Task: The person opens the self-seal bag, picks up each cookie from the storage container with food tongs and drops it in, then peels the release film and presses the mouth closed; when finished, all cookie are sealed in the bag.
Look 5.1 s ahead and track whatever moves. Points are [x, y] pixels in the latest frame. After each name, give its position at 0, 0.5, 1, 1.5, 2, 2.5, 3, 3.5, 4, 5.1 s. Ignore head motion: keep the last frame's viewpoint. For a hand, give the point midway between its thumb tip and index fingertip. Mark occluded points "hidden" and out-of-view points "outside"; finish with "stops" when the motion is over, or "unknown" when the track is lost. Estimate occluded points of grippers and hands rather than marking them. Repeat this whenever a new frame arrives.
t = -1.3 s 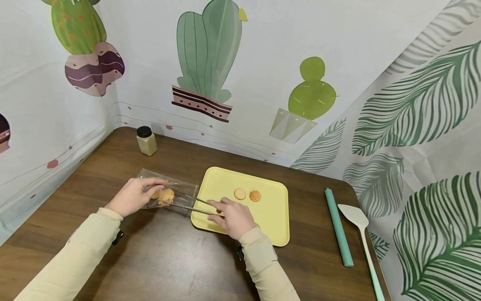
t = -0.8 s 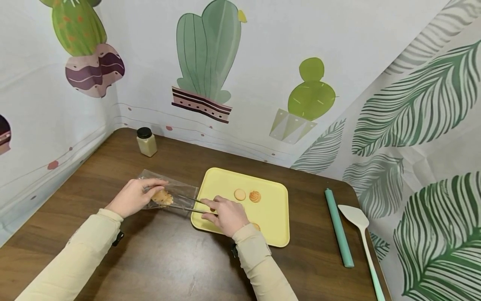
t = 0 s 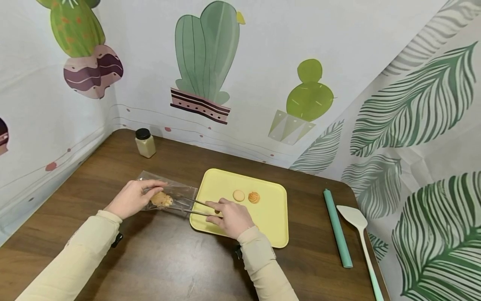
metal food tongs: [195, 207] [213, 209] [242, 209] [255, 210] [258, 209] stops
right hand: [206, 212] [227, 216] [256, 219] [267, 220] stops

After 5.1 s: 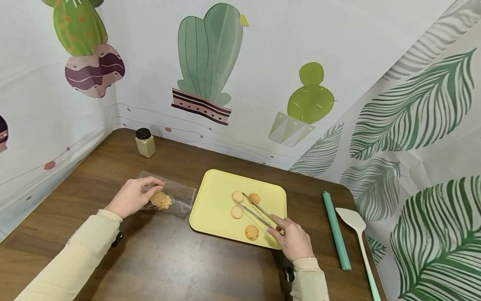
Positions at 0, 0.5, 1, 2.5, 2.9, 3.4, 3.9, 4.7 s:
metal food tongs: [260, 213] [260, 213] [257, 210] [242, 208] [235, 209] [220, 210] [212, 207] [205, 207]
pale round cookie: [238, 196] [238, 195] [235, 193] [217, 191] [209, 193] [193, 197] [184, 195] [174, 196]
right hand: [270, 223] [270, 221] [268, 221] [255, 219] [248, 220] [235, 221] [226, 216] [216, 213]

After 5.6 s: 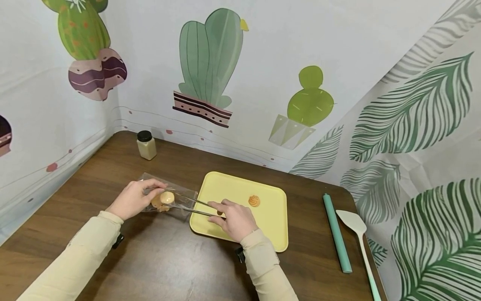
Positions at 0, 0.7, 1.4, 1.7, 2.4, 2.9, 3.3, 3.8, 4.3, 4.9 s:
metal food tongs: [198, 207] [196, 207] [211, 210] [225, 212] [248, 208] [258, 210] [264, 209] [272, 213] [275, 216] [275, 217]
right hand: [208, 212] [206, 211] [223, 217] [238, 220] [261, 220] [268, 221] [274, 221] [282, 224] stops

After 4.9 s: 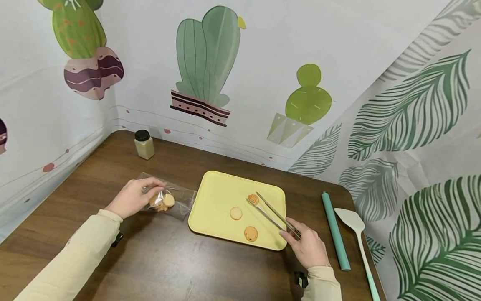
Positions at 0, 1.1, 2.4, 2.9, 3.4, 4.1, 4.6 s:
metal food tongs: [274, 216] [275, 215] [272, 216] [271, 216] [272, 214] [264, 211] [249, 210]
orange swirl cookie: [253, 200] [253, 200] [253, 199] [252, 199] [253, 196] [243, 193] [226, 193]
right hand: [283, 225] [284, 224] [280, 225] [280, 224] [282, 223] [274, 221] [260, 221]

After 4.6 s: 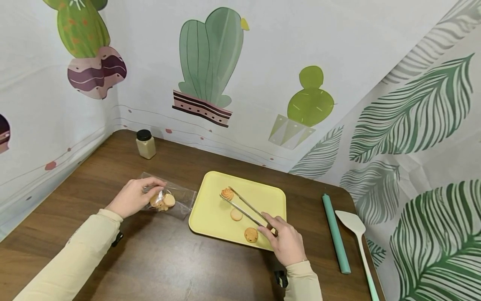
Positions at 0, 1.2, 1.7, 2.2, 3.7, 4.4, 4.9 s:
metal food tongs: [250, 211] [220, 212] [214, 212] [207, 211] [191, 206] [196, 208] [217, 210]
orange swirl cookie: [227, 194] [194, 200] [187, 201] [180, 200] [166, 197] stops
right hand: [260, 222] [232, 222] [224, 220] [217, 217] [202, 210] [207, 213] [231, 218]

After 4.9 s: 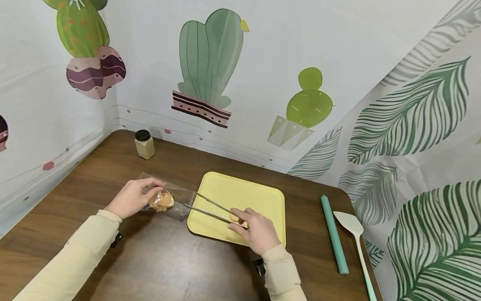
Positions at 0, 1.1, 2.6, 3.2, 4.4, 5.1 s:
metal food tongs: [216, 211] [260, 217] [263, 225] [263, 227] [261, 230] [260, 230]
right hand: [230, 218] [272, 228] [274, 235] [274, 237] [273, 240] [272, 240]

